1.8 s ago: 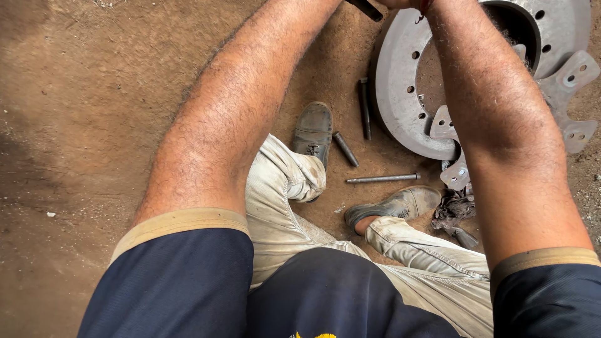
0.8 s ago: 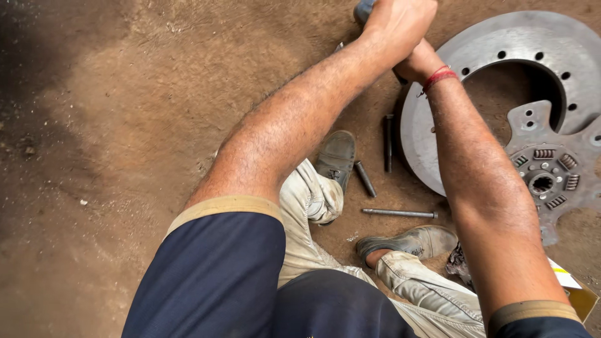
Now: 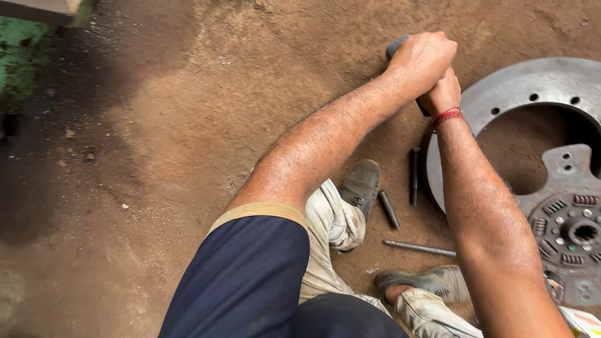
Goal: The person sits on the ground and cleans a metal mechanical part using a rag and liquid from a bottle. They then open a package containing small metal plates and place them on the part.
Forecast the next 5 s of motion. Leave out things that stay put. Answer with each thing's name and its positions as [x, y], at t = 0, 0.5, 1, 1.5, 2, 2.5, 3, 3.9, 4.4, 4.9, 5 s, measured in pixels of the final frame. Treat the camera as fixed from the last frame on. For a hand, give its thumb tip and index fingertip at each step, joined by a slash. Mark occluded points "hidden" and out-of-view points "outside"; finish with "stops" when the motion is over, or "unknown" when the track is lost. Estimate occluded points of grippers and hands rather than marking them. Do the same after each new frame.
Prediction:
dark oil bottle with red cap: [398, 49] [394, 54] [425, 69] [418, 75] [408, 79] [550, 27] [367, 195] [363, 85] [418, 71] [424, 68] [427, 66]
short steel punch: hidden hidden hidden hidden hidden hidden hidden [413, 208] [437, 189] [461, 169] [462, 167]
long dark steel punch: [424, 107] [423, 111] [406, 113] [405, 133] [432, 139] [478, 149] [438, 171] [429, 142] [459, 111] [459, 108] [460, 106]
left hand: [435, 62]/[435, 60] [431, 64]/[434, 64] [430, 77]/[423, 60] [426, 46]/[395, 66] [385, 77]/[408, 78] [485, 22]/[556, 4] [286, 120]/[440, 115] [320, 89]/[389, 46] [367, 65]/[429, 47] [377, 71]/[432, 60] [378, 73]/[432, 63]
right hand: [416, 78]/[423, 74] [410, 80]/[409, 77] [404, 85]/[409, 91] [409, 106]/[410, 102] [407, 107]/[414, 94] [514, 119]/[535, 75] outside [437, 202]/[410, 173] [444, 186]/[534, 133] [503, 200]/outside [508, 205]/outside

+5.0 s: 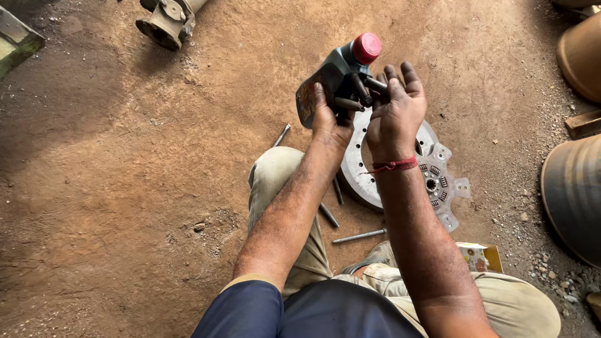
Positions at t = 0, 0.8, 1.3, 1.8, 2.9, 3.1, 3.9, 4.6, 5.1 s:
dark oil bottle with red cap: [333, 82] [341, 86] [328, 97] [283, 85] [301, 76] stops
short steel punch: [377, 84] [422, 100] hidden hidden [437, 133] [426, 144] [408, 227] [403, 229] [414, 171]
long dark steel punch: [348, 104] [354, 111] hidden hidden [322, 66] stops
dirty dark rag: [420, 255] [420, 255] [420, 255] [420, 255] hidden hidden hidden hidden [496, 181]
left hand: [315, 85]/[334, 81] [325, 84]/[344, 86] [323, 86]/[340, 93] [288, 73]/[292, 67] [430, 149]/[433, 149] [423, 153]/[427, 148] [408, 203]/[404, 217] [407, 221]/[399, 234] [433, 165]/[437, 167]
right hand: [397, 80]/[406, 63] [439, 60]/[438, 48] [342, 74]/[356, 71] [291, 79]/[291, 74] [496, 146]/[511, 125] [585, 218]/[580, 215] [473, 231]/[474, 228] [477, 229]/[477, 227] [528, 195]/[527, 180]

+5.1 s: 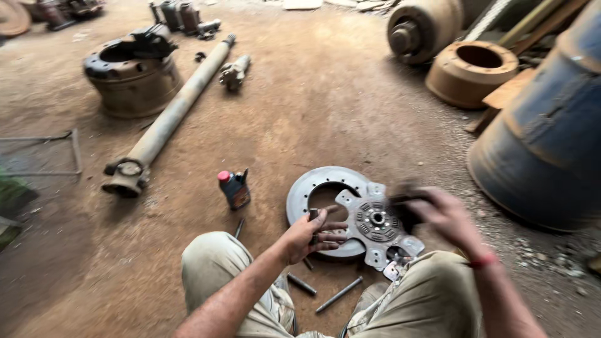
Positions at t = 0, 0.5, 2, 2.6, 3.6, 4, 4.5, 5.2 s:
short steel punch: [314, 225] [309, 217] hidden hidden hidden hidden hidden [328, 230]
dirty dark rag: [406, 207] [315, 236] [296, 244] [300, 247] [336, 257] [340, 249] [346, 246] [355, 248]
left hand: [323, 215]/[335, 215] [317, 224]/[313, 239] [313, 222]/[315, 230] [320, 220]/[326, 224] [318, 216]/[342, 222] [317, 213]/[341, 217] [310, 213]/[336, 215] [317, 215]/[330, 218]
right hand: [414, 209]/[411, 196] [318, 198]/[333, 177] [330, 243]/[335, 219] [319, 241]/[323, 233] [333, 236]/[332, 236] [337, 236]/[337, 228] [338, 235]/[335, 227] [352, 228]/[352, 223]

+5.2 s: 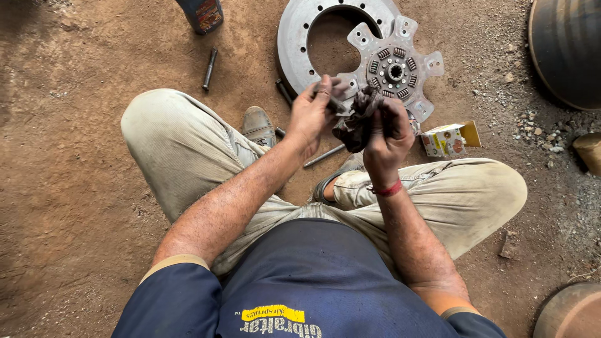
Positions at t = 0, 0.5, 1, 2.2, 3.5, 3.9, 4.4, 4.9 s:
short steel punch: [336, 101] [338, 100] [323, 86] hidden [306, 76] [296, 87] hidden hidden
dirty dark rag: [359, 120] [348, 121] [357, 125] [352, 108] [355, 103] [378, 121] [319, 128] [307, 124]
left hand: [324, 78]/[340, 82] [325, 79]/[351, 85] [303, 61]/[329, 62] [336, 85]/[347, 90] [317, 67]/[331, 79] [322, 83]/[316, 72] [340, 113]/[354, 107] [328, 104]/[334, 95]
right hand: [379, 109]/[379, 100] [349, 117]/[355, 108] [378, 102]/[362, 106] [373, 109]/[371, 95] [412, 96]/[409, 91] [438, 98]/[429, 91] [334, 135]/[336, 123] [318, 149]/[315, 130]

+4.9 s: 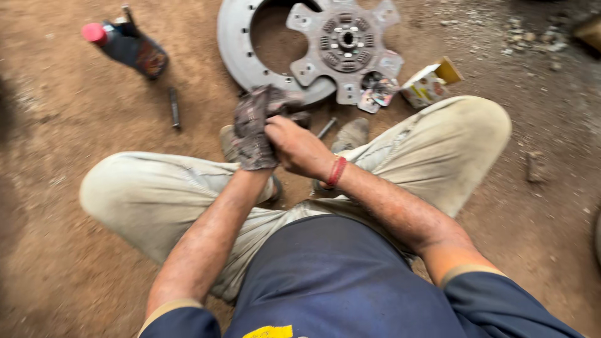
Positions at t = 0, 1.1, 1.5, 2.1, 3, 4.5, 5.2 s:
short steel punch: hidden hidden hidden [265, 101] [279, 98] [287, 96] [296, 96]
dirty dark rag: [258, 127] [266, 134] [299, 105] [311, 131] [298, 139] [305, 130] [305, 131]
left hand: [272, 100]/[277, 87] [273, 105]/[285, 100] [273, 103]/[288, 99] [254, 91]/[254, 82] [266, 88]/[273, 88] [279, 100]/[293, 100] [295, 106]/[292, 95]
right hand: [280, 147]/[267, 131] [275, 126]/[270, 101] [316, 84]/[312, 81] [311, 103]/[299, 102] [300, 101]/[294, 112] [307, 98]/[300, 94] [306, 97]/[301, 92]

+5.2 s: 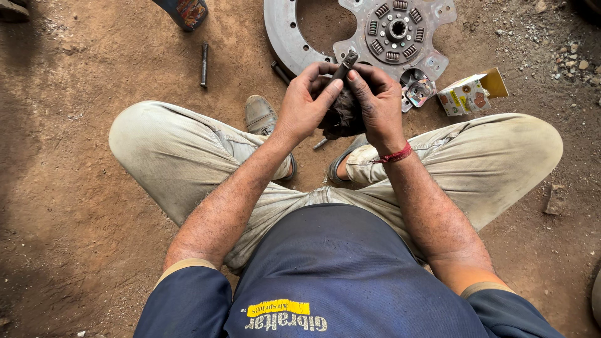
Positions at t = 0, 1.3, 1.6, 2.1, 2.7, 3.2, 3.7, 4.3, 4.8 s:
short steel punch: [341, 72] [332, 86] [341, 85] [341, 87] [339, 81] [335, 85] [342, 81] [345, 84] [337, 81]
left hand: [338, 83]/[337, 71] [342, 93]/[337, 77] [343, 94]/[339, 80] [346, 97]/[340, 82] [338, 90]/[339, 78] [326, 83]/[339, 80] [335, 85]/[341, 81] [342, 94]/[341, 82] [335, 86]/[339, 84]
right hand: [352, 75]/[347, 70] [357, 88]/[353, 80] [359, 89]/[351, 82] [360, 88]/[354, 82] [357, 87]/[351, 83] [357, 87]/[351, 82] [355, 90]/[351, 83] [357, 92]/[352, 83] [354, 93]/[347, 84]

